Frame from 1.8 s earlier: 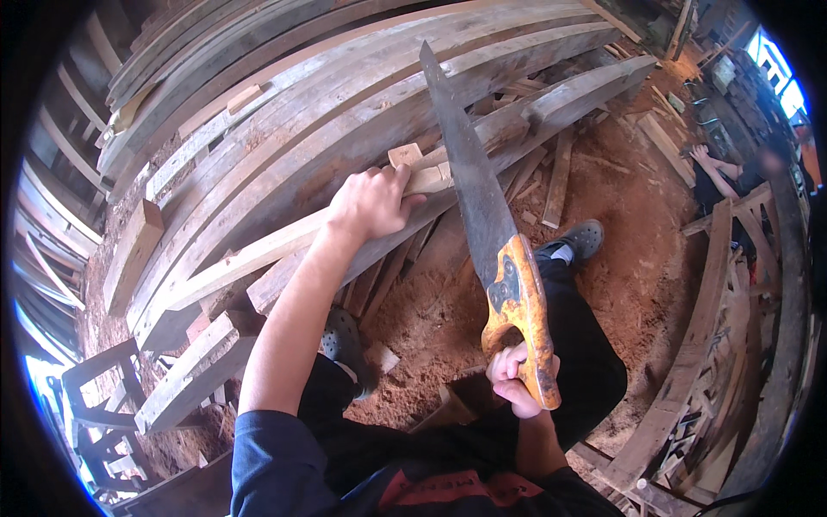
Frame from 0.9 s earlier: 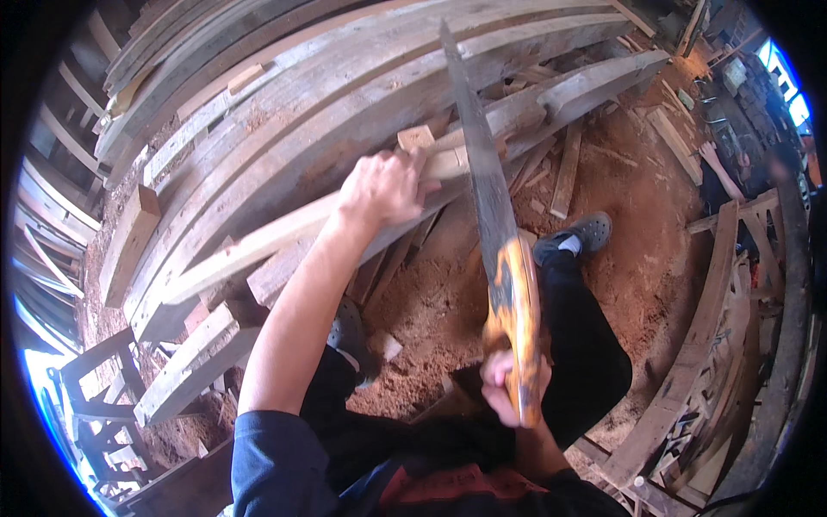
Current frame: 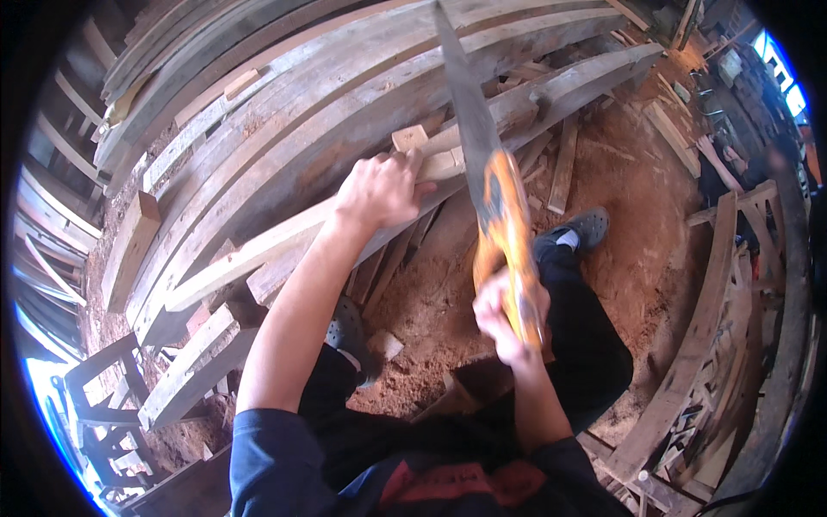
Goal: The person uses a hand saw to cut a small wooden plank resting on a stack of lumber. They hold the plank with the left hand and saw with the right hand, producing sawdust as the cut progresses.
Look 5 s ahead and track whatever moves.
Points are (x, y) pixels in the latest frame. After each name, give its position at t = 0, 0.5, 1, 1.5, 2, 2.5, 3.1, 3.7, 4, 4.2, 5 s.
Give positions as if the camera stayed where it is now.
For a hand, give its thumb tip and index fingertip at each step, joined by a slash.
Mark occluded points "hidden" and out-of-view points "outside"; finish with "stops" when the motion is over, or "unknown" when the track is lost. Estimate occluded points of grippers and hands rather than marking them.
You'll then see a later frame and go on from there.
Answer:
hand saw with orange handle: (491, 174) (497, 215) (493, 213) (506, 215) (513, 209) (511, 200) (524, 215) (497, 204) (488, 204) (493, 203) (489, 227)
right hand: (470, 322)/(484, 312) (494, 369)/(508, 360) (497, 359)/(508, 351) (496, 372)/(517, 360) (517, 368)/(536, 355) (512, 368)/(533, 354) (497, 381)/(524, 367) (479, 374)/(497, 356) (479, 369)/(493, 355) (485, 368)/(503, 351) (467, 378)/(483, 369)

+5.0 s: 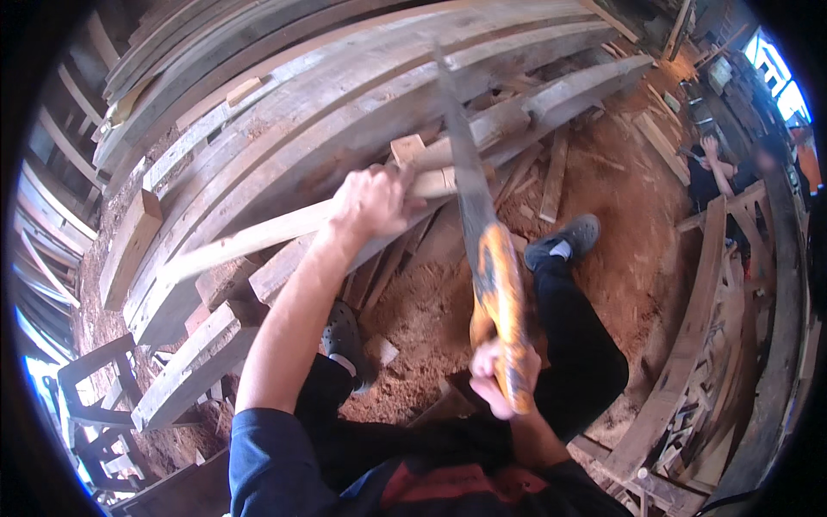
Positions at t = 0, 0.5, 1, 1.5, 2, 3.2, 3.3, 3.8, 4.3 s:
hand saw with orange handle: (481, 229) (480, 226) (468, 201) (477, 239) (556, 224) (532, 224) (520, 221) (501, 213) (497, 211)
small pale wooden plank: (314, 218) (311, 224) (306, 229) (304, 236) (311, 223) stops
left hand: (419, 203)/(400, 176) (424, 203)/(405, 177) (416, 192)/(394, 172) (413, 181)/(387, 164) (423, 181)/(392, 162) (413, 183)/(393, 157) (415, 183)/(394, 157) (421, 197)/(402, 168) (420, 195)/(403, 166)
right hand: (463, 373)/(479, 362) (461, 358)/(470, 353) (461, 355)/(474, 346) (473, 394)/(490, 386) (541, 394)/(563, 380) (520, 384)/(541, 364) (510, 381)/(531, 361) (492, 379)/(512, 361) (484, 373)/(507, 359)

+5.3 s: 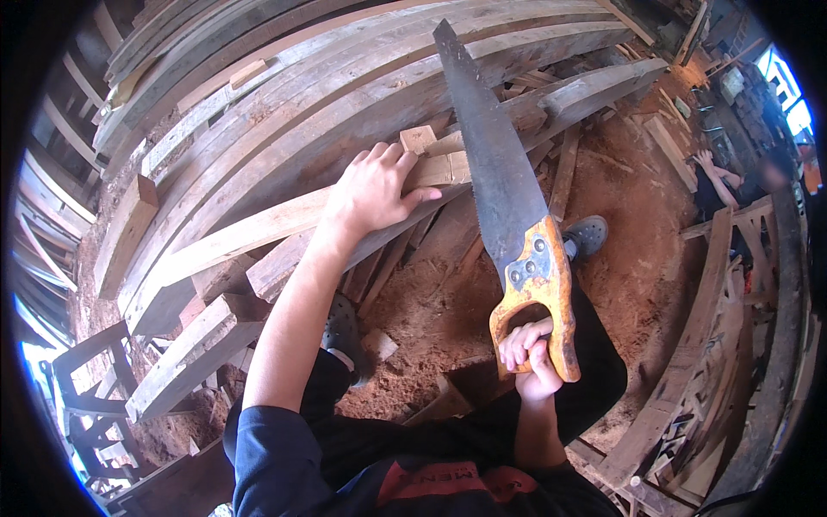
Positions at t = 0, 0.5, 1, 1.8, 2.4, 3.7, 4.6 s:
hand saw with orange handle: (514, 209) (587, 205) (528, 217) (488, 207) (476, 207) (466, 162) (485, 171)
small pale wooden plank: (309, 212) (293, 207) (311, 211) (309, 215) (300, 230) (299, 236) (307, 227)
left hand: (433, 195)/(412, 157) (424, 176)/(414, 160) (425, 195)/(415, 161) (428, 199)/(396, 164) (426, 201)/(398, 168) (420, 197)/(398, 165) (422, 194)/(396, 164)
right hand: (537, 346)/(528, 343) (573, 391)/(573, 369) (520, 380)/(529, 364) (493, 357)/(494, 353) (478, 352)/(485, 357) (473, 301)/(492, 291) (482, 323)/(498, 306)

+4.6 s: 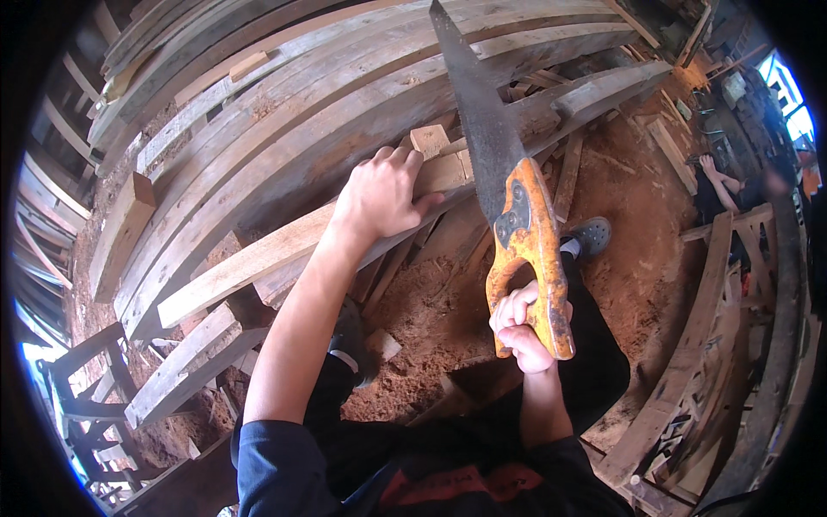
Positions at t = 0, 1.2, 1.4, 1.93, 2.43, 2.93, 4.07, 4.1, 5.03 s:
hand saw with orange handle: (507, 178) (496, 192) (484, 182) (480, 155) (490, 182) (503, 205) (466, 237) (463, 239) (448, 185)
small pale wooden plank: (317, 230) (312, 232) (315, 236) (313, 240) (306, 243) (324, 243) (312, 256) (310, 260) (300, 264)
left hand: (437, 197)/(411, 165) (437, 199)/(413, 167) (437, 199)/(412, 168) (437, 197)/(410, 170) (428, 184)/(401, 157) (449, 199)/(427, 168) (389, 244)/(370, 209) (387, 247)/(366, 213) (421, 224)/(383, 198)
right hand: (500, 332)/(517, 316) (485, 339)/(503, 327) (480, 330)/(494, 318) (487, 294)/(502, 282) (507, 326)/(519, 313) (499, 359)/(515, 345) (468, 392)/(481, 383) (465, 394)/(479, 386) (450, 337)/(459, 328)

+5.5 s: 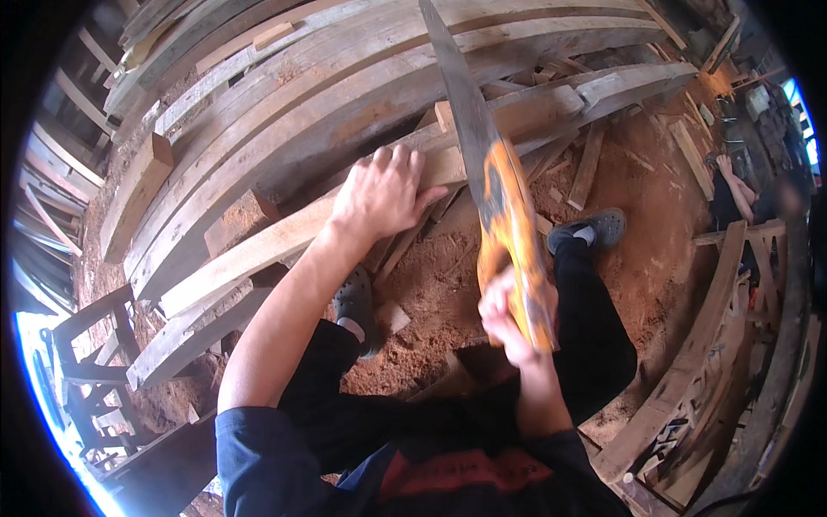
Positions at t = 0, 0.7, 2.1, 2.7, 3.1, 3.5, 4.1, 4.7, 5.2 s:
hand saw with orange handle: (488, 165) (482, 153) (494, 198) (502, 192) (485, 154) (492, 149) (497, 206) (534, 188) (501, 173)
left hand: (446, 188)/(410, 159) (445, 191)/(410, 162) (433, 182)/(403, 152) (436, 184)/(409, 155) (442, 191)/(411, 161) (446, 194)/(418, 163) (436, 174)/(407, 150) stops
right hand: (479, 328)/(494, 315) (475, 301)/(482, 297) (488, 351)/(500, 341) (500, 350)/(514, 339) (476, 324)/(488, 311) (477, 300)/(499, 282) (491, 362)/(504, 355) (513, 346)/(538, 339) (500, 332)/(518, 318)

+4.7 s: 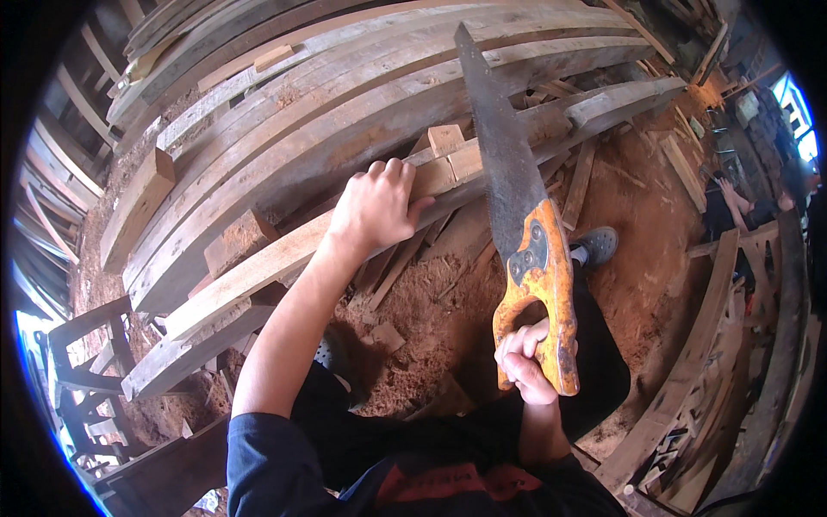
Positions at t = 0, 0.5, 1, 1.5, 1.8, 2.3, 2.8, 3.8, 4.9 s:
hand saw with orange handle: (519, 207) (488, 193) (482, 194) (482, 191) (486, 204) (482, 195) (472, 153) (507, 203) (556, 162)
left hand: (427, 199)/(401, 178) (428, 200)/(402, 178) (428, 198)/(402, 180) (432, 198)/(402, 178) (437, 197)/(404, 173) (433, 195)/(403, 171) (434, 198)/(406, 172) (433, 194)/(403, 167) (437, 205)/(419, 184)
right hand: (504, 359)/(529, 352) (491, 346)/(508, 332) (488, 354)/(503, 336) (497, 342)/(508, 331) (501, 355)/(512, 343) (489, 336)/(499, 328) (474, 274)/(491, 279) (534, 348)/(544, 332) (576, 303)/(578, 294)

